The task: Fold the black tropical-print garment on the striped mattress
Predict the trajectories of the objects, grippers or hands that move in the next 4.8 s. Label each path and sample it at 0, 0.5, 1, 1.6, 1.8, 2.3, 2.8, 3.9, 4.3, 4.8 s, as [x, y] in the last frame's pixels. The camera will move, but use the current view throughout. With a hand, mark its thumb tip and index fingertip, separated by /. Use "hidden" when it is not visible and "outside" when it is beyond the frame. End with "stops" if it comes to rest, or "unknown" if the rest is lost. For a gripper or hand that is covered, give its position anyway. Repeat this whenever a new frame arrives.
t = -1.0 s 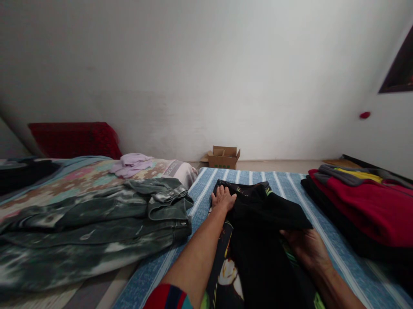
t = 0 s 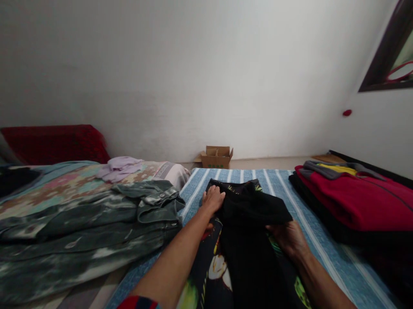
black tropical-print garment: [240, 244] [248, 268] [250, 287] outside outside outside outside outside outside outside
left hand: [223, 192]/[220, 191] [219, 240]/[220, 236] outside/[213, 299] unknown
right hand: [274, 212]/[273, 207] [269, 209]/[266, 206] [287, 227]/[286, 204] [227, 278]/[208, 265] [220, 270]/[205, 254] [218, 259]/[212, 247] [222, 253]/[211, 242] [229, 261]/[224, 254] [230, 266]/[219, 249] outside/[282, 302]

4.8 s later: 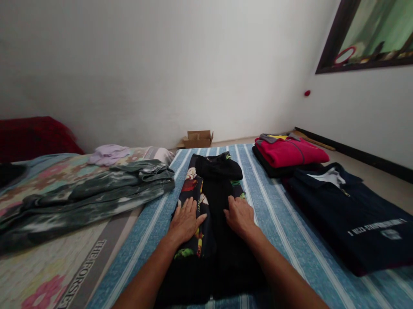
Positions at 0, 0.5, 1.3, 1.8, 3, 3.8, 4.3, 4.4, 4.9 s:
black tropical-print garment: [214, 215] [213, 216] [214, 216] [211, 214] [210, 208] [213, 206] [211, 203] [212, 202] [217, 203]
left hand: [204, 214]/[195, 202] [205, 216]/[198, 203] [203, 218]/[198, 204] [191, 219]/[200, 204] [195, 219]/[195, 219] [203, 221]/[206, 223] [196, 181]/[200, 181] [197, 174]/[202, 173] [204, 168]/[203, 164]
right hand: [226, 210]/[229, 204] [216, 218]/[214, 214] [219, 210]/[218, 198] [206, 208]/[199, 200] [198, 187]/[200, 188] [211, 186]/[208, 185] stops

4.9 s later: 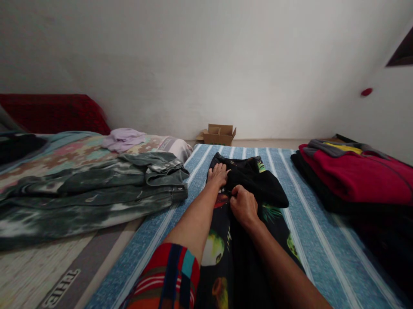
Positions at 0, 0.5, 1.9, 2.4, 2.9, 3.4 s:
black tropical-print garment: [241, 225] [241, 231] [245, 247] [245, 253] [246, 256] [246, 267]
left hand: [227, 171]/[226, 165] [228, 171]/[227, 166] [223, 193]/[225, 188] [229, 201]/[225, 192] [234, 224]/[229, 207] [241, 255]/[230, 226]
right hand: [235, 198]/[232, 194] [223, 220]/[222, 206] outside outside outside outside

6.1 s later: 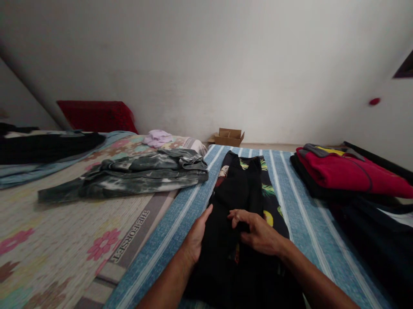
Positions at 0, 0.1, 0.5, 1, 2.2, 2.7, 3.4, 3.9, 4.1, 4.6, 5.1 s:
black tropical-print garment: [243, 218] [241, 217] [243, 209] [238, 200] [246, 220] [249, 221] [249, 219] [250, 220] [247, 216] [243, 207] [244, 205]
left hand: [217, 207]/[225, 210] [221, 215]/[226, 215] [221, 221]/[222, 214] [219, 220]/[224, 215] [225, 233]/[226, 221] [226, 249]/[221, 224] [220, 257]/[220, 242] [245, 240]/[249, 232] [256, 214]/[258, 217] [263, 202]/[260, 200] [256, 186]/[249, 186]
right hand: [247, 237]/[236, 230] [249, 225]/[238, 218] [244, 175]/[241, 169] unknown

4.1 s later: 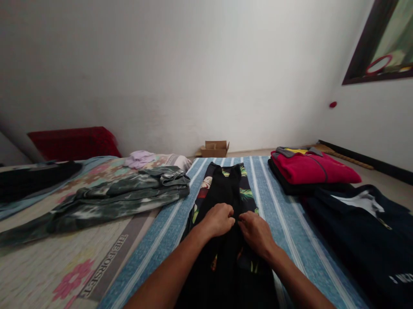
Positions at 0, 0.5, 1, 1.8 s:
black tropical-print garment: [225, 225] [224, 216] [224, 214] [224, 211]
left hand: [232, 221]/[234, 223] [242, 208]/[239, 207] [233, 195]/[228, 195] [228, 193]/[228, 195]
right hand: [242, 221]/[240, 224] [243, 223]/[239, 227] [244, 223]/[240, 225] [235, 201]/[228, 194]

